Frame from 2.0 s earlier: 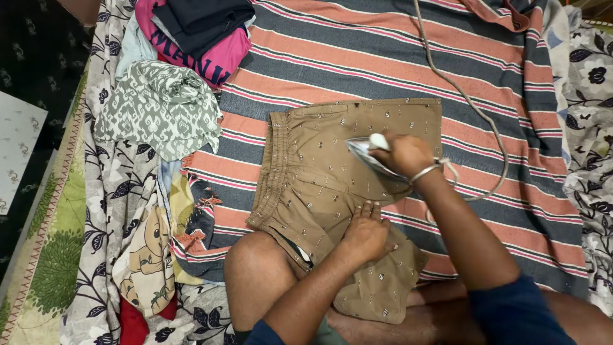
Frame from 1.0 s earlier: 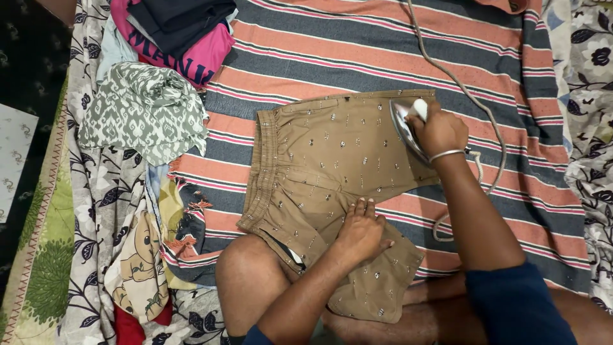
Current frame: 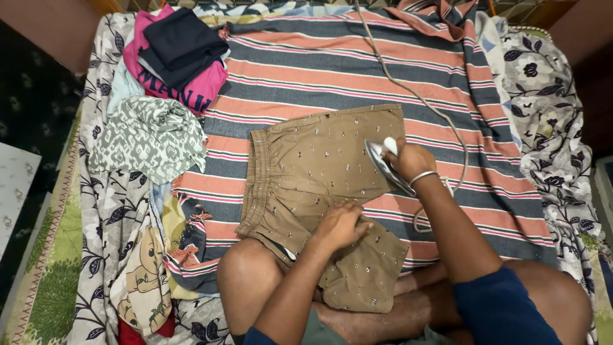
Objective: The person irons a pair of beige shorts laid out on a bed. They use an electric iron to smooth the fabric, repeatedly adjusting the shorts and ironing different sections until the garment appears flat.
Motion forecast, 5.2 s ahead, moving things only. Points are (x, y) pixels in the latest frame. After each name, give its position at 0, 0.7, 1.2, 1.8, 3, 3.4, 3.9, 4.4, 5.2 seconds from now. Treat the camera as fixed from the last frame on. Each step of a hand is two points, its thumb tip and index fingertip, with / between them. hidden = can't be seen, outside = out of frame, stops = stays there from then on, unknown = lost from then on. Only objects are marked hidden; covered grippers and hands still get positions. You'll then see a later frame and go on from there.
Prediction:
beige patterned shorts: (321, 195) (321, 195) (321, 195) (321, 195) (321, 195) (321, 195) (321, 195) (321, 195) (338, 195)
white and chrome corded electric iron: (394, 166) (396, 186) (422, 186) (388, 187) (463, 146) (468, 145) (465, 142) stops
left hand: (369, 226)/(360, 207) (286, 208)/(274, 202) (292, 208)/(280, 200) (288, 204)/(278, 197) (287, 198)/(277, 194) (288, 199)/(278, 194) (288, 198)/(279, 195) (277, 194)/(263, 189) (266, 226)/(251, 220)
right hand: (382, 153)/(398, 147) (392, 196)/(396, 182) (415, 182)/(426, 171) (384, 194)/(387, 179) (472, 157)/(472, 156) (471, 152)/(472, 154) (472, 149)/(494, 143) (446, 179)/(470, 168) (358, 344)/(367, 324)

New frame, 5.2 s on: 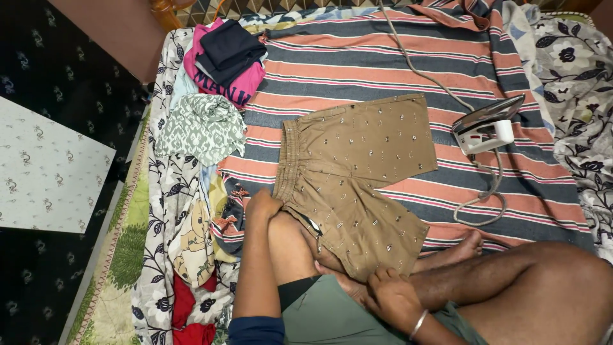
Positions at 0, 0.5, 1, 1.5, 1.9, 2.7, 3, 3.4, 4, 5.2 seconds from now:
beige patterned shorts: (351, 177) (343, 179) (374, 153) (380, 2) (346, 127) (347, 125) (348, 127) (345, 127) (352, 122) (356, 125)
left hand: (285, 200)/(272, 196) (270, 186)/(265, 181) (273, 112)/(272, 114) (265, 0)/outside (281, 162)/(280, 160) (281, 163)/(273, 159) (282, 164)/(274, 160) (280, 162)/(276, 159) (296, 154)/(288, 146) (382, 220)/(384, 217)
right hand: (363, 297)/(372, 280) (390, 258)/(397, 247) (473, 123)/(470, 112) unknown

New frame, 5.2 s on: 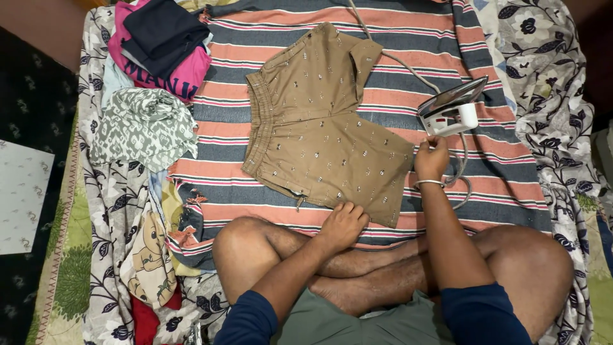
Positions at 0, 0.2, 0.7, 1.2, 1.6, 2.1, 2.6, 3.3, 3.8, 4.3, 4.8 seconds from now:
white and chrome corded electric iron: (451, 108) (451, 108) (451, 108) (452, 113) (457, 121) (389, 181) (388, 169) (381, 178) (381, 174) (372, 179) (380, 171)
left hand: (360, 225)/(362, 221) (361, 227)/(366, 220) (354, 208)/(349, 202) (318, 171)/(312, 168) (314, 168)/(307, 165) (310, 168)/(304, 165) (279, 172)/(274, 169) (289, 171)/(278, 161) (287, 170)/(278, 162) (326, 188)/(323, 179) (331, 199)/(329, 189)
right hand: (423, 139)/(428, 138) (399, 144)/(409, 135) (386, 176)/(392, 158) (455, 127)/(481, 127) (456, 130)/(466, 120) (386, 195)/(385, 179) (385, 176)/(396, 165) (392, 191)/(385, 179) (394, 188)/(389, 176) (369, 210)/(378, 189) (373, 188)/(388, 176)

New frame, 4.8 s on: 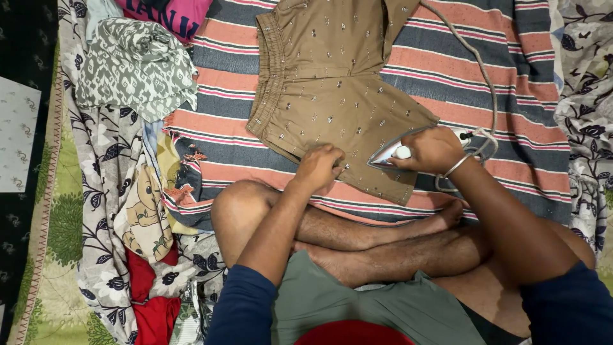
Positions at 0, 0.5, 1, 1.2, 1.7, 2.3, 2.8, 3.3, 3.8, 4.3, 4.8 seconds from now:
white and chrome corded electric iron: (409, 151) (391, 168) (405, 153) (414, 144) (411, 148) (419, 133) (401, 126) (388, 113) (408, 127) (421, 143) (401, 150)
left hand: (341, 170)/(340, 158) (340, 168)/(339, 157) (340, 168)/(339, 157) (340, 168)/(339, 157) (339, 168)/(339, 158) (338, 168)/(338, 157) (337, 168)/(336, 158) (338, 166)/(336, 157) (338, 167)/(335, 157) (332, 160)/(328, 150) (326, 152)/(317, 144)
right hand: (390, 164)/(409, 152) (375, 191)/(386, 172) (384, 165)/(404, 151) (393, 147)/(415, 138) (393, 157)/(409, 142) (404, 123)/(426, 115) (387, 114)/(410, 110) (376, 97)/(396, 93) (397, 107)/(418, 105) (405, 136)/(423, 124) (383, 155)/(401, 143)

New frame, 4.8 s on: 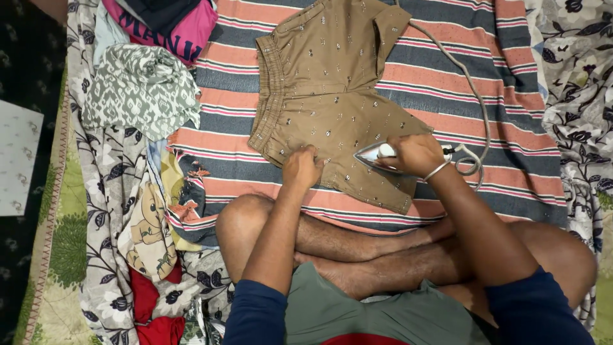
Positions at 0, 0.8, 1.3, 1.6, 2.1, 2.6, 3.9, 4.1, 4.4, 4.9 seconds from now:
white and chrome corded electric iron: (395, 156) (386, 163) (370, 168) (381, 148) (385, 129) (388, 148) (347, 151) (344, 154) (280, 108) (183, 82)
left hand: (323, 162)/(314, 155) (322, 159)/(313, 154) (318, 158)/(312, 153) (318, 157)/(311, 153) (318, 157)/(310, 152) (318, 158)/(311, 153) (354, 139)/(360, 148) (333, 130)/(336, 133) (273, 93)/(269, 99) (202, 84)/(177, 86)
right hand: (378, 162)/(394, 150) (371, 176)/(383, 160) (356, 177)/(371, 163) (366, 140)/(384, 131) (371, 113)/(392, 111) (373, 139)/(390, 135) (364, 139)/(357, 139) (364, 150)/(353, 152) (406, 156)/(411, 139) (405, 170)/(407, 151)

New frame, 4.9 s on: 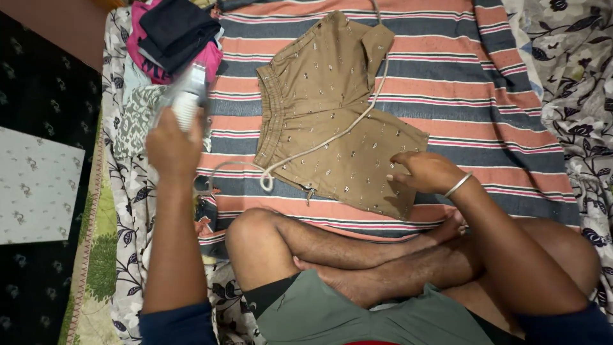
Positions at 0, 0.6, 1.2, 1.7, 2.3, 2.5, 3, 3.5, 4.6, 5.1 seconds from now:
beige patterned shorts: (335, 109) (335, 109) (335, 109) (335, 109) (335, 109) (335, 109) (340, 101) (350, 95) stops
white and chrome corded electric iron: (184, 113) (247, 113) (158, 99) outside (255, 124) (290, 134) (308, 120) (338, 128) (353, 144) (325, 140)
left hand: (200, 113)/(179, 117) (251, 109)/(236, 107) (143, 90)/(136, 91) outside (266, 127)/(249, 122) (302, 133)/(287, 130) (319, 120)/(304, 116) (353, 128)/(338, 118) (369, 148)/(358, 136) (342, 139)/(328, 130)
right hand: (391, 178)/(394, 160) (362, 149)/(361, 132) (445, 32)/(437, 29) (202, 130)/(181, 112) (377, 172)/(373, 156) (412, 153)/(427, 146) (423, 111)/(433, 120) (435, 107)/(445, 99) (411, 172)/(413, 168) (410, 174)/(413, 168)

